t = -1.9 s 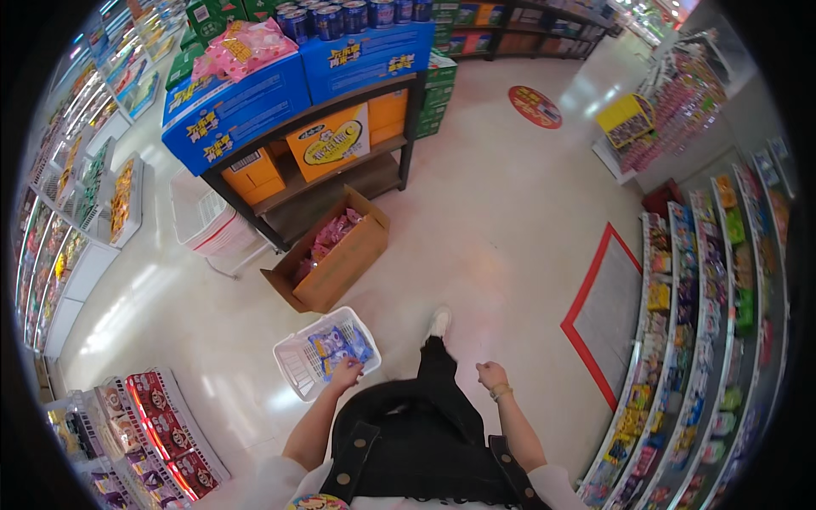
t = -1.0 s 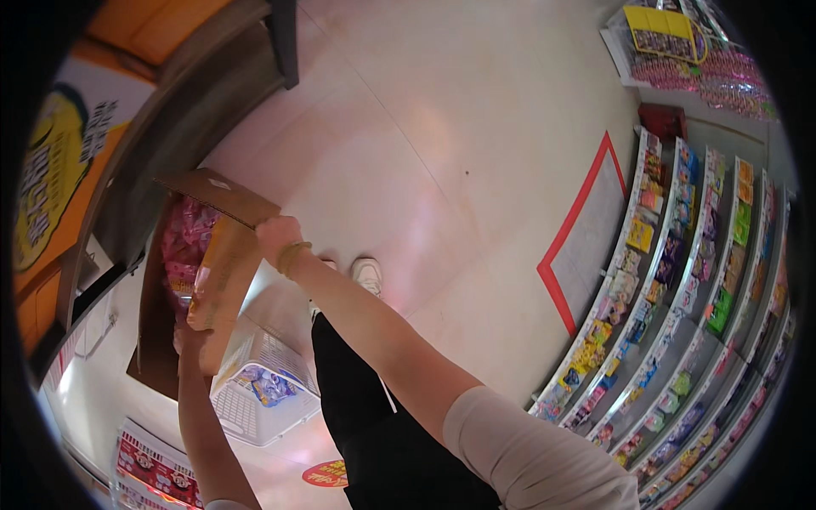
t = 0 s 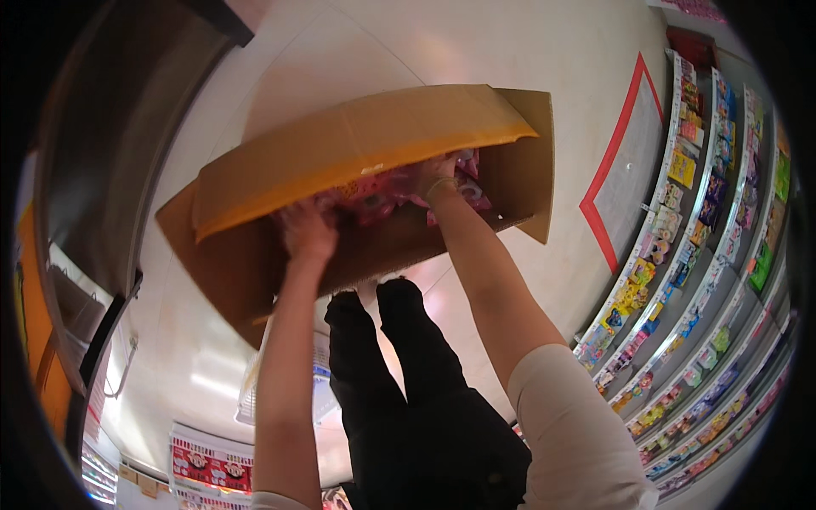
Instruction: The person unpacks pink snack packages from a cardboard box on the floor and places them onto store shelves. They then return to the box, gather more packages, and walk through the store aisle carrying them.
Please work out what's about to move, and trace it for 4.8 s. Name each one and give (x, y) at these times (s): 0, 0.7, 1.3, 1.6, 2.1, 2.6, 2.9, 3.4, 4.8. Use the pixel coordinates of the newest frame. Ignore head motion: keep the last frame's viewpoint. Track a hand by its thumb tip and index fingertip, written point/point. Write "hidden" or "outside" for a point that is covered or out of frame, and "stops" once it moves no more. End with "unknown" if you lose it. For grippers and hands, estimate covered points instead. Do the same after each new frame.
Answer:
pink marshmallow bag: (467, 194) (467, 194) (467, 194) (467, 194) (449, 190) (717, 405) (678, 506) (696, 493) (736, 345)
pink marshmallow bag: hidden hidden (342, 271) (333, 272) (300, 314) (442, 360) (703, 394) (675, 412) (754, 297)
pink marshmallow bag: hidden hidden (287, 299) (302, 330) (328, 378) (446, 430) hidden hidden (744, 313)
pink marshmallow bag: hidden (314, 228) (251, 293) (260, 286) (233, 336) (364, 399) (714, 407) (692, 402) hidden
left hand: (327, 212)/(309, 189) (303, 259)/(290, 238) (322, 319)/(319, 319) (316, 317)/(310, 333) (292, 374)/(302, 391) (424, 423)/(400, 437) (668, 451)/(646, 461) (672, 425)/(661, 434) (757, 299)/(754, 295)
right hand: (415, 178)/(418, 149) (424, 183)/(423, 176) (348, 355)/(341, 341) (350, 346)/(345, 335) (438, 190)/(437, 197) (618, 425)/(625, 386) outside/(612, 496) (654, 500)/(669, 481) (735, 350)/(731, 351)

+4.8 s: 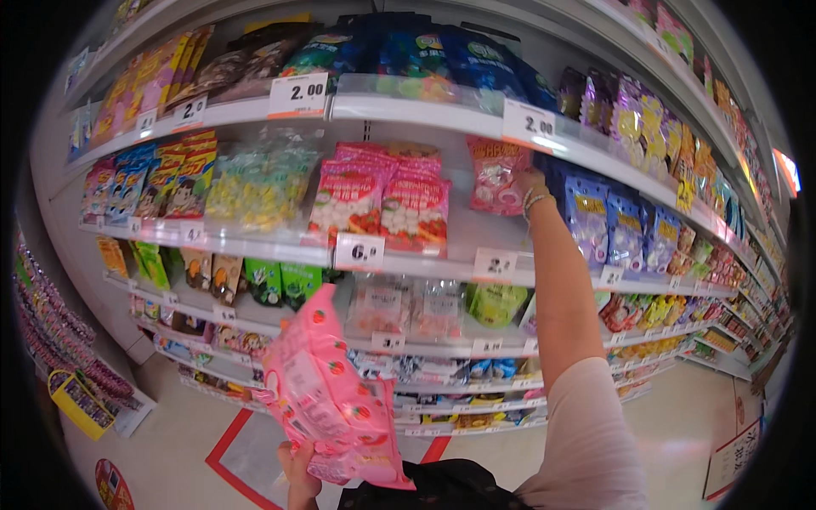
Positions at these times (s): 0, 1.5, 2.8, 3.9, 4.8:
pink marshmallow bag: (498, 175) (465, 156) stops
pink marshmallow bag: (319, 376) (409, 323) (488, 194) (486, 212) (497, 176)
pink marshmallow bag: (363, 449) (434, 405) (412, 387) (376, 382) (367, 381)
pink marshmallow bag: hidden (333, 361) (343, 358) (311, 351) (292, 357)
left hand: (301, 442)/(304, 438) (396, 396)/(388, 389) (373, 402)/(370, 395) (333, 387)/(331, 389) (321, 391)/(318, 392)
right hand: (509, 166)/(514, 168) (471, 222)/(451, 194) (486, 174)/(488, 166) (475, 203)/(485, 208) (503, 147)/(509, 130)

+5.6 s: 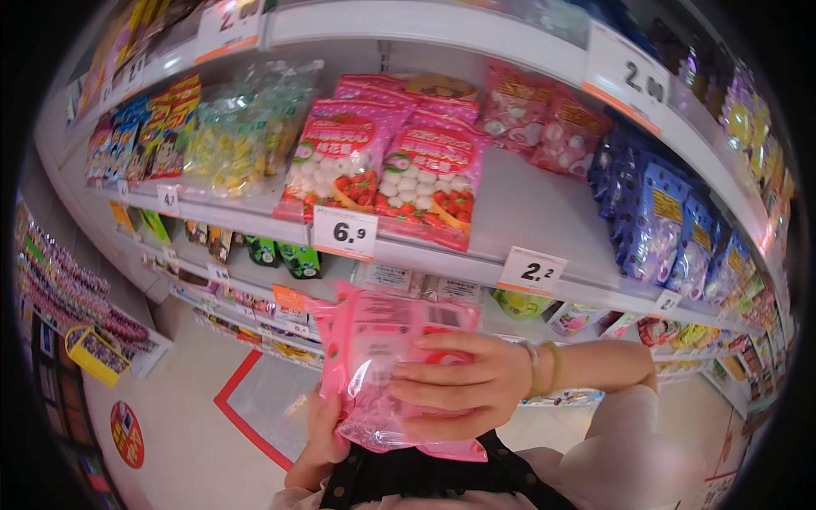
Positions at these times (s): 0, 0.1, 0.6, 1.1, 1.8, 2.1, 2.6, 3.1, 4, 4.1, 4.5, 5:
pink marshmallow bag: (402, 370) (435, 374) (553, 152) (505, 123) (521, 119) (521, 119) (521, 119) (521, 119) hidden hidden hidden hidden
pink marshmallow bag: (326, 334) (338, 382) (363, 369) (336, 371) (477, 302) (550, 187) (569, 152) (575, 155) hidden hidden hidden hidden
left hand: (328, 390)/(348, 365) (322, 410)/(372, 406) (329, 421)/(330, 424) (337, 432)/(304, 444) (413, 404)/(381, 406) (487, 311)/(487, 260) (478, 291)/(478, 234) (487, 288)/(493, 233) (311, 491)/(291, 484) outside/(278, 509) outside unknown
right hand: (444, 411)/(407, 409) (462, 382)/(439, 359) (582, 122)/(578, 115) (526, 96)/(546, 79) (539, 268)/(528, 249) (593, 147)/(580, 127) (580, 100)/(586, 80) (591, 110)/(597, 94) (283, 453)/(267, 439) (258, 488)/(241, 478) outside outside

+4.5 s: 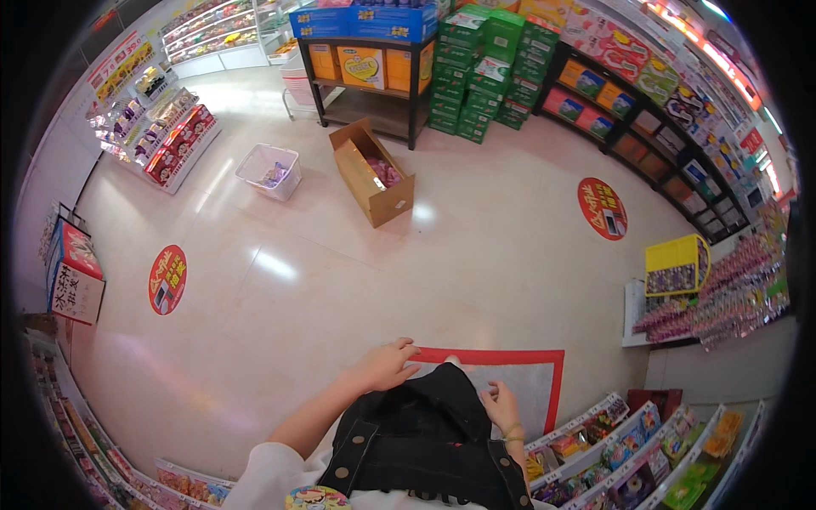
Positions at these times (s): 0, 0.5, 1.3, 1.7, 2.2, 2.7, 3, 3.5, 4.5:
pink marshmallow bag: hidden hidden hidden hidden hidden hidden (357, 150) (348, 105) (272, 278)
pink marshmallow bag: hidden hidden hidden hidden hidden hidden (367, 162) (367, 109) (302, 293)
left hand: (417, 367)/(417, 351) (347, 234)/(344, 229) (324, 139)/(324, 138) (348, 148)/(348, 147) (353, 183)/(348, 181) (361, 180)/(360, 180) (348, 149)/(348, 151) (348, 121)/(350, 125) (333, 287)/(335, 288)
right hand: (485, 392)/(492, 384) (453, 223)/(459, 220) (365, 186)/(376, 190) (346, 185)/(349, 193) (369, 201)/(376, 209) (368, 204)/(373, 209) (364, 173)/(365, 177) (326, 112)/(341, 110) (268, 287)/(283, 316)

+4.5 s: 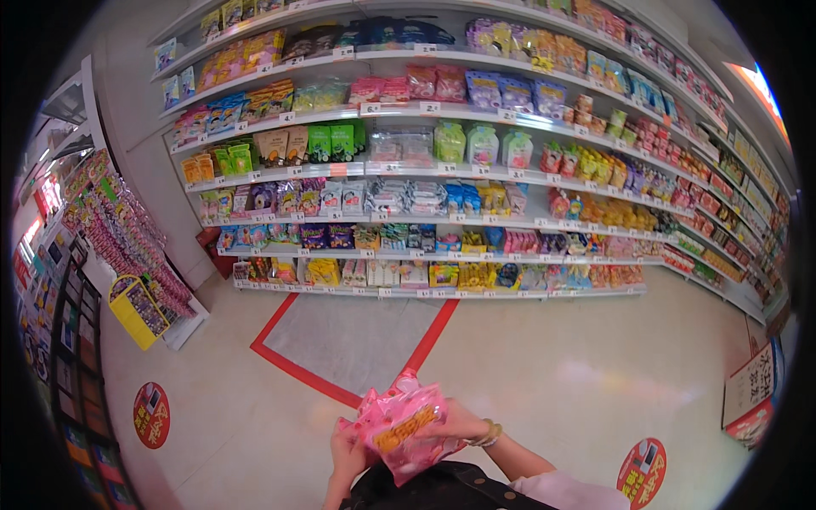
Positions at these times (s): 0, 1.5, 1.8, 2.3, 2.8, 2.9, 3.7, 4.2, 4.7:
pink marshmallow bag: (412, 433) (424, 86) (414, 72) (414, 72) (414, 72) (414, 72) (414, 72) (414, 72) hidden
pink marshmallow bag: (380, 411) (372, 138) (385, 122) (405, 112) (456, 91) (460, 91) (457, 79) stops
pink marshmallow bag: hidden (340, 135) (354, 121) (397, 99) (388, 107) (388, 107) (389, 104) (402, 104) (426, 85)
left hand: (371, 430)/(371, 431) (341, 144)/(337, 143) (353, 130)/(352, 128) (388, 107)/(385, 109) (364, 104)/(366, 113) (365, 105)/(366, 114) (382, 112)/(370, 98) (380, 83)/(380, 84) (406, 108)/(402, 99)
right hand: (424, 432)/(417, 407) (426, 83)/(441, 69) (421, 102)/(409, 84) (418, 111)/(418, 108) (468, 89)/(474, 86) (470, 90)/(478, 83) (413, 108)/(410, 102) (417, 117)/(406, 116) (430, 87)/(435, 86)

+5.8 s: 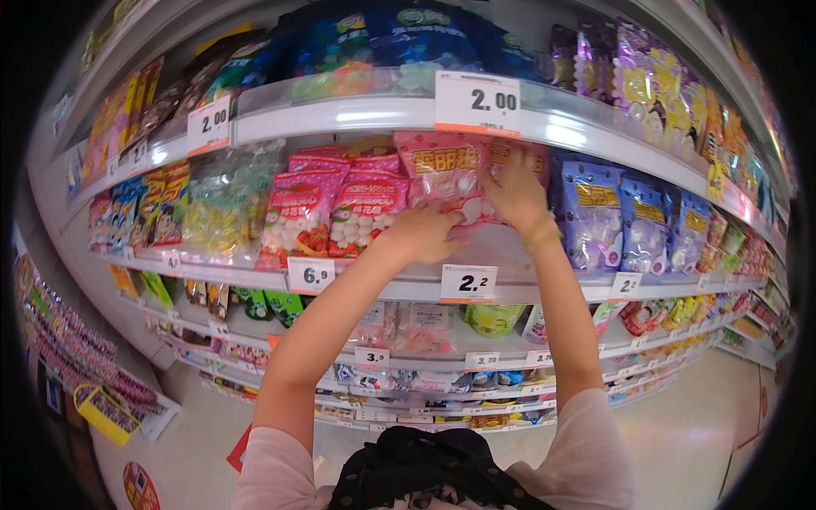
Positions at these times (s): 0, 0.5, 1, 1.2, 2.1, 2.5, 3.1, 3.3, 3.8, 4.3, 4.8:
left hand: (466, 244)/(461, 216) (373, 472)/(363, 461) outside unknown
right hand: (481, 167)/(512, 142) (395, 421)/(379, 394) outside unknown

